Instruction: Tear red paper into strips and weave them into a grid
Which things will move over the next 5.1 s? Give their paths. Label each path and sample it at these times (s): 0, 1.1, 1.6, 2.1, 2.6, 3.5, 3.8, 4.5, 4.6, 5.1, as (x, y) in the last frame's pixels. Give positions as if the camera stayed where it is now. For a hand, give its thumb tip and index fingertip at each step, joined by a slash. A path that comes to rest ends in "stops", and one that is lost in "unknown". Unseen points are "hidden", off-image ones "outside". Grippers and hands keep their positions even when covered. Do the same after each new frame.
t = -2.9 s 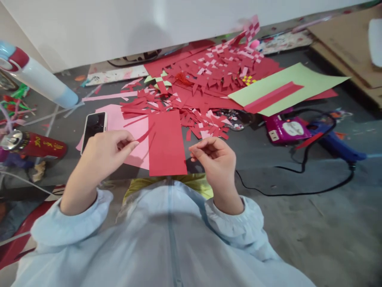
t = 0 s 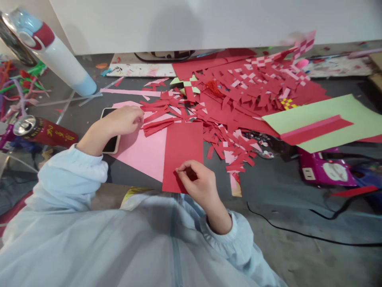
red paper sheet: (183, 153) (183, 153) (183, 153) (185, 154) (187, 159) (199, 169) (191, 178) (249, 100) (242, 102) (238, 107)
right hand: (181, 171)/(178, 173) (180, 171)/(178, 173) (196, 169)/(200, 172) (218, 176)/(223, 179) (205, 181)/(213, 172) (226, 181)/(226, 171) (218, 184)/(218, 172) (253, 128)/(260, 107) (243, 128)/(252, 110) (232, 129)/(227, 121)

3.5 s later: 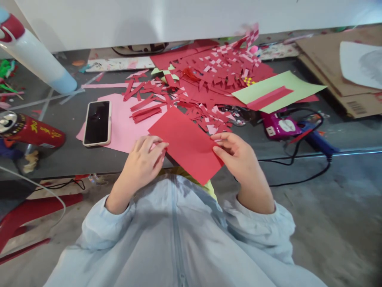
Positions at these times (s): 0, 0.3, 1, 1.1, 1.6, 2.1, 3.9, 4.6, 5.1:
red paper sheet: (188, 144) (183, 152) (219, 81) (213, 84) (212, 87) stops
folded red paper strip: (147, 116) (147, 116) (147, 116) (147, 116) (147, 116) (147, 116) (147, 116) (154, 122) (153, 123)
left hand: (161, 155)/(168, 146) (159, 152)/(165, 148) (156, 146)/(160, 140) (155, 147)/(158, 141) (139, 136)/(141, 138) (135, 114)/(137, 114) (142, 122)/(139, 121) (150, 124)/(150, 123) (144, 123)/(144, 120)
right hand: (212, 148)/(210, 140) (206, 151)/(204, 143) (225, 103)/(228, 85) (218, 104)/(222, 89) (209, 103)/(204, 98) (218, 112)/(209, 118) (203, 114)/(201, 120) (159, 124)/(157, 122) (154, 124)/(153, 126)

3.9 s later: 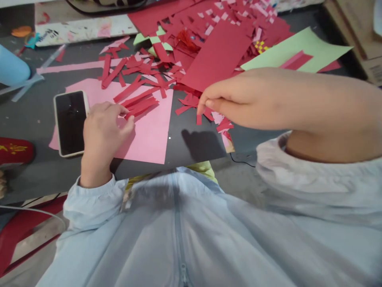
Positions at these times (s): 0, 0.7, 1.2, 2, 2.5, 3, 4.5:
folded red paper strip: (143, 109) (146, 120) (142, 121) (143, 110) (144, 115) stops
folded red paper strip: (128, 90) (128, 90) (128, 90) (128, 90) (128, 90) (128, 90) (123, 81)
folded red paper strip: (140, 100) (140, 100) (140, 100) (140, 100) (140, 100) (131, 101) (131, 99)
left hand: (130, 118)/(126, 117) (141, 122)/(141, 120) (134, 122)/(133, 117) (128, 118)/(130, 120) (122, 120)/(122, 124) (119, 114)/(120, 106) (122, 111)/(122, 108)
right hand: (211, 103)/(209, 112) (153, 120)/(150, 118) (147, 121)/(145, 122) (138, 111)/(145, 119) (146, 111)/(151, 116) (148, 97)/(148, 104) (134, 96)/(132, 95)

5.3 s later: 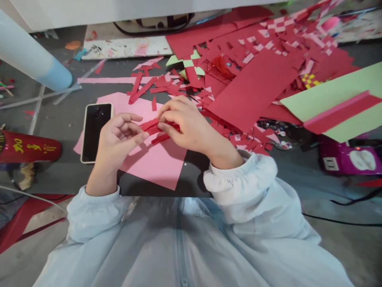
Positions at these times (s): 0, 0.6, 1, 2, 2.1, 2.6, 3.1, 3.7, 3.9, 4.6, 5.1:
folded red paper strip: (150, 124) (152, 124) (152, 124) (155, 121) (155, 120) (155, 114) (147, 109) (155, 111) (155, 110) (156, 111) (155, 114)
left hand: (151, 135)/(142, 122) (148, 131)/(147, 136) (141, 130)/(141, 135) (137, 127)/(138, 131) (136, 128)/(138, 130) (138, 127)/(138, 127) (132, 125)/(133, 127) (134, 126)/(137, 126) (134, 126)/(136, 125) (135, 127)/(137, 126) (139, 128)/(139, 127)
right hand: (158, 125)/(161, 132) (160, 123)/(165, 133) (159, 122)/(162, 127) (166, 119)/(172, 121) (166, 118)/(171, 120) (169, 114)/(176, 120) (170, 117)/(173, 119) (160, 141)/(159, 141) (161, 138)/(162, 139) (160, 139)/(159, 141) (163, 138)/(163, 142)

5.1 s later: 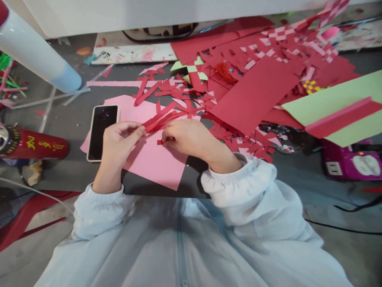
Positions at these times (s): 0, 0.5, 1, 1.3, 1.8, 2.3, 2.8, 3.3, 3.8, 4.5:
folded red paper strip: (164, 141) (163, 142) (165, 139) (176, 139) (173, 134) (173, 130) (195, 106) (199, 108) (195, 110) (214, 105)
folded red paper strip: (160, 116) (160, 116) (158, 113) (158, 114) (152, 119) (152, 118) (161, 116) stops
right hand: (166, 138)/(166, 143) (165, 140)/(165, 142) (165, 140)/(160, 140) (165, 133)/(161, 125) (164, 123)/(165, 111) (168, 121)/(169, 109) (196, 89)/(199, 85) (194, 92)/(199, 87) (189, 94)/(198, 89) (210, 82)/(218, 74)

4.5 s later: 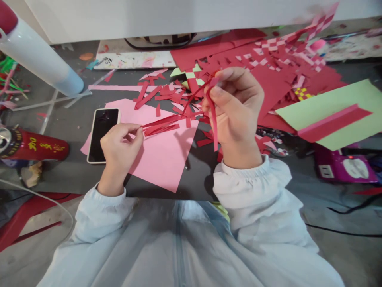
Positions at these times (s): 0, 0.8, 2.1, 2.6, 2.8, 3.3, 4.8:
folded red paper strip: (212, 110) (193, 115) (187, 125) (176, 130) (167, 135) (165, 137) (155, 134)
left hand: (137, 131)/(141, 130) (142, 133)/(146, 135) (138, 134)/(141, 138) (140, 134)/(143, 138) (141, 135)/(146, 136) (146, 133)/(149, 135) (158, 133)/(153, 128)
right hand: (207, 88)/(215, 81) (192, 93)/(190, 87) (188, 104)/(187, 100) (175, 110)/(175, 108) (165, 116)/(166, 117) (160, 127)/(158, 126) (171, 122)/(168, 117)

